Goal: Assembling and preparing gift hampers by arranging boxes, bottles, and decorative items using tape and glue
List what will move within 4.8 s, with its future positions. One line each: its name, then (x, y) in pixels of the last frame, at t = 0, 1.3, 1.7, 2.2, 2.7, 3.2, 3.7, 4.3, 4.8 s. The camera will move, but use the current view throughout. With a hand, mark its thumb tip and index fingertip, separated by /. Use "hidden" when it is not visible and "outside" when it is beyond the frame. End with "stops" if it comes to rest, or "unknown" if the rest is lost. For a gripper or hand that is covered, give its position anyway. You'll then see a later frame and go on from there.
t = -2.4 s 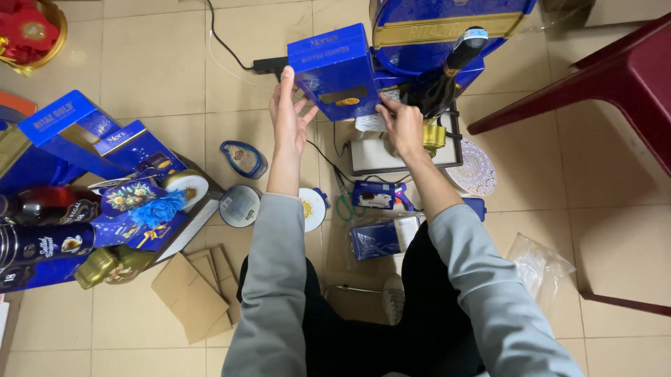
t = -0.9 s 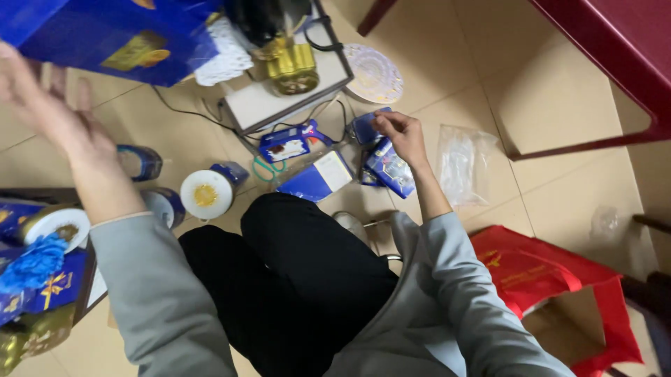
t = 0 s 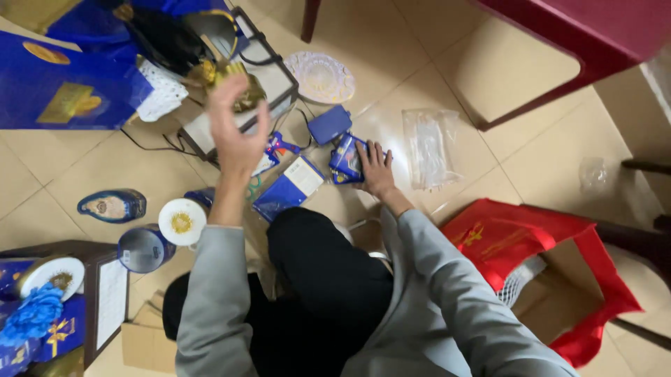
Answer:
small clear tape roll: hidden (195, 249) (195, 249) (209, 230) (148, 194) (36, 138) (35, 96) (57, 86) (55, 88)
jar with white and gold lid: (182, 222) (182, 222) (176, 222) (143, 172) (189, 166) (64, 201) stops
blue tin with coffee cup picture: (349, 159) (311, 166) stops
blue box in clear plastic wrap: (288, 190) (287, 204) (269, 203) stops
left hand: (263, 100)/(247, 82) (274, 212)/(265, 195) (211, 255)/(202, 252) (225, 235)/(212, 224) (156, 187)/(145, 186) (68, 139)/(13, 127) (50, 111)/outside (63, 91)/(45, 89) (73, 93)/(58, 88)
right hand: (354, 187)/(358, 141) (283, 128)/(272, 119) (202, 234)/(155, 216) (162, 194)/(126, 155) (192, 180)/(184, 152) (57, 117)/(49, 116) (49, 91)/(44, 67) (65, 80)/(60, 61) (67, 116)/(45, 97)

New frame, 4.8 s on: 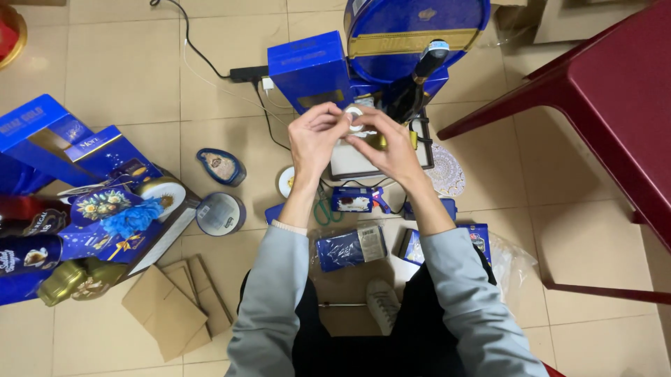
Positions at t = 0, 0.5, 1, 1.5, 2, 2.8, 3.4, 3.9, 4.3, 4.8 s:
blue butter cookies box: (309, 71) (309, 71) (309, 71) (309, 83) stops
small clear tape roll: (353, 117) (358, 118) (363, 129) (369, 130) (367, 125) (364, 139) (360, 140) (354, 124) (354, 118) (343, 117)
left hand: (350, 121)/(342, 113) (353, 118)/(346, 136) (353, 133)/(353, 120) (311, 119)/(312, 73) (319, 119)/(317, 76) (359, 137)/(360, 131) (346, 140)/(349, 137) (346, 113)/(347, 104) (321, 53)/(322, 44) (315, 48)/(319, 40)
right hand: (348, 138)/(351, 122) (353, 133)/(358, 122) (365, 144)/(363, 134) (366, 140)/(371, 133) (366, 134)/(370, 129) (364, 153)/(364, 142) (363, 154)/(357, 145) (351, 132)/(354, 131) (350, 123)/(349, 132) (338, 125)/(337, 124)

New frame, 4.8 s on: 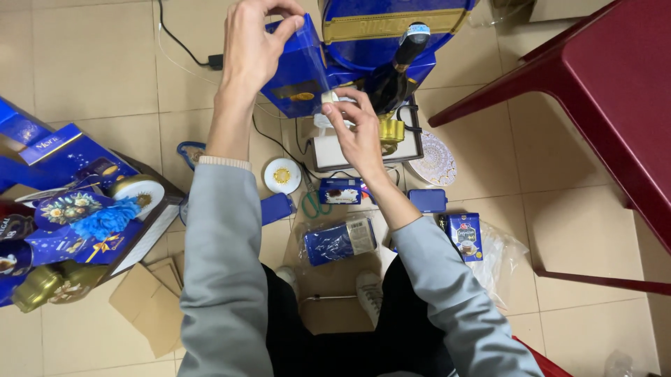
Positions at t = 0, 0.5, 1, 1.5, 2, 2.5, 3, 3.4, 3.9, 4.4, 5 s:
small clear tape roll: (329, 99) (327, 99) (330, 98) (335, 105) (351, 148) (344, 137) (341, 139) stops
left hand: (296, 21)/(301, 13) (294, 21)/(300, 14) (300, 26)/(304, 18) (306, 25)/(305, 23) (304, 21)/(292, 17) (303, 23)/(290, 20) (302, 26)/(287, 26) (300, 29)/(298, 15) (306, 46)/(300, 16) (307, 46)/(297, 19) (307, 47)/(297, 20)
right hand: (324, 109)/(324, 108) (322, 110)/(322, 106) (324, 108)/(325, 106) (334, 111)/(329, 117) (349, 148)/(344, 157) (344, 135)/(339, 142) (345, 131)/(340, 137) (342, 129)/(341, 142) (339, 129)/(335, 146) (342, 137)/(337, 150) (340, 129)/(338, 148)

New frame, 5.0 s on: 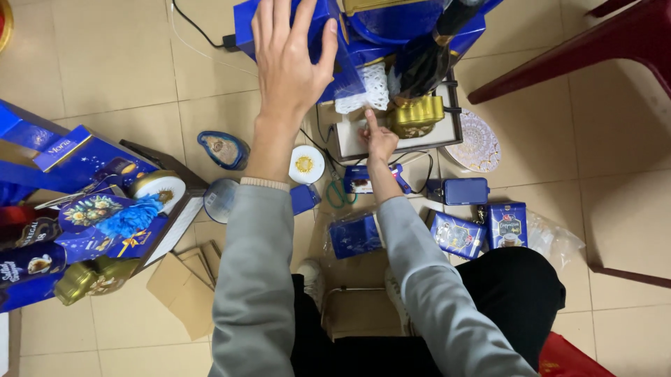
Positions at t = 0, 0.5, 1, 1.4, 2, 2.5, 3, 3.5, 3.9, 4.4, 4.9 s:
small clear tape roll: (367, 126) (369, 119) (370, 113) (369, 111) (371, 120) stops
green-handled scissors: (339, 188) (339, 188) (339, 188) (339, 188) (339, 188) (338, 185) (337, 201) (348, 168) (341, 153) (341, 152) (347, 204)
left hand: (333, 22)/outside (334, 23)/outside (336, 32)/outside (338, 30)/outside (337, 33)/outside (341, 36)/outside (334, 41)/outside (335, 35)/outside (334, 38)/outside (334, 40)/outside (334, 34)/outside
right hand: (370, 112)/(369, 133) (367, 108)/(360, 123) (369, 118)/(381, 116) (365, 114)/(363, 111) (364, 137)/(362, 134) (345, 201)/(340, 183) (342, 215)/(337, 200) (358, 162)/(334, 167) (351, 143)/(329, 150) (351, 143)/(330, 152) (351, 215)/(356, 204)

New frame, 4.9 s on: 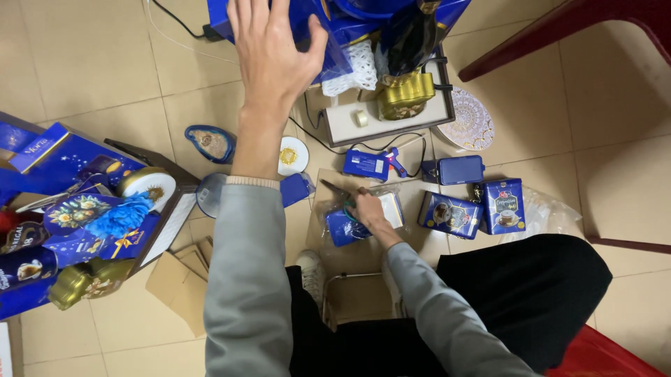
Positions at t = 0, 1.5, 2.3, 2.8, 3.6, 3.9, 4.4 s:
blue butter cookies box: (288, 34) (291, 32) (302, 52) (377, 151) (460, 161) (470, 180) (467, 189)
small clear tape roll: (361, 118) (350, 131) (370, 165) (380, 182) stops
thicker clear tape roll: hidden hidden hidden hidden (520, 91) (487, 113) (442, 109)
green-handled scissors: (345, 197) (370, 191) stops
hamper tray with round tin and bottle: (388, 105) (388, 105) (399, 101) (387, 99) (405, 158) stops
left hand: (314, 19)/outside (316, 23)/outside (329, 47)/outside (387, 145)/(356, 101) (427, 123)/(422, 86) (429, 116)/(427, 87) (429, 120)/(430, 83)
right hand: (349, 207)/(354, 196) (356, 134)/(341, 127) (345, 153)/(340, 122) (388, 166)/(372, 151) (524, 84)/(506, 58) (506, 106)/(504, 55) (438, 135)/(469, 76)

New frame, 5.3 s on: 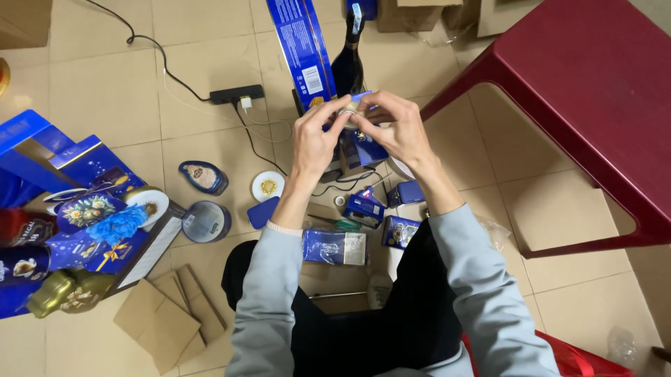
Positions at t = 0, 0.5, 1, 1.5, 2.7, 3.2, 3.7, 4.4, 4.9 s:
left hand: (349, 115)/(351, 97) (346, 117)/(346, 100) (356, 131)/(351, 107) (352, 133)/(351, 124) (345, 125)/(343, 116) (342, 123)/(344, 114) (345, 120)/(346, 112) (345, 123)/(347, 112) (342, 126)/(345, 116)
right hand: (354, 119)/(359, 108) (350, 123)/(355, 96) (352, 115)/(362, 107) (350, 116)/(361, 120) (360, 108)/(361, 104) (357, 107)/(352, 100) (355, 101)/(358, 103) (352, 117)/(357, 102) (350, 119)/(349, 108)

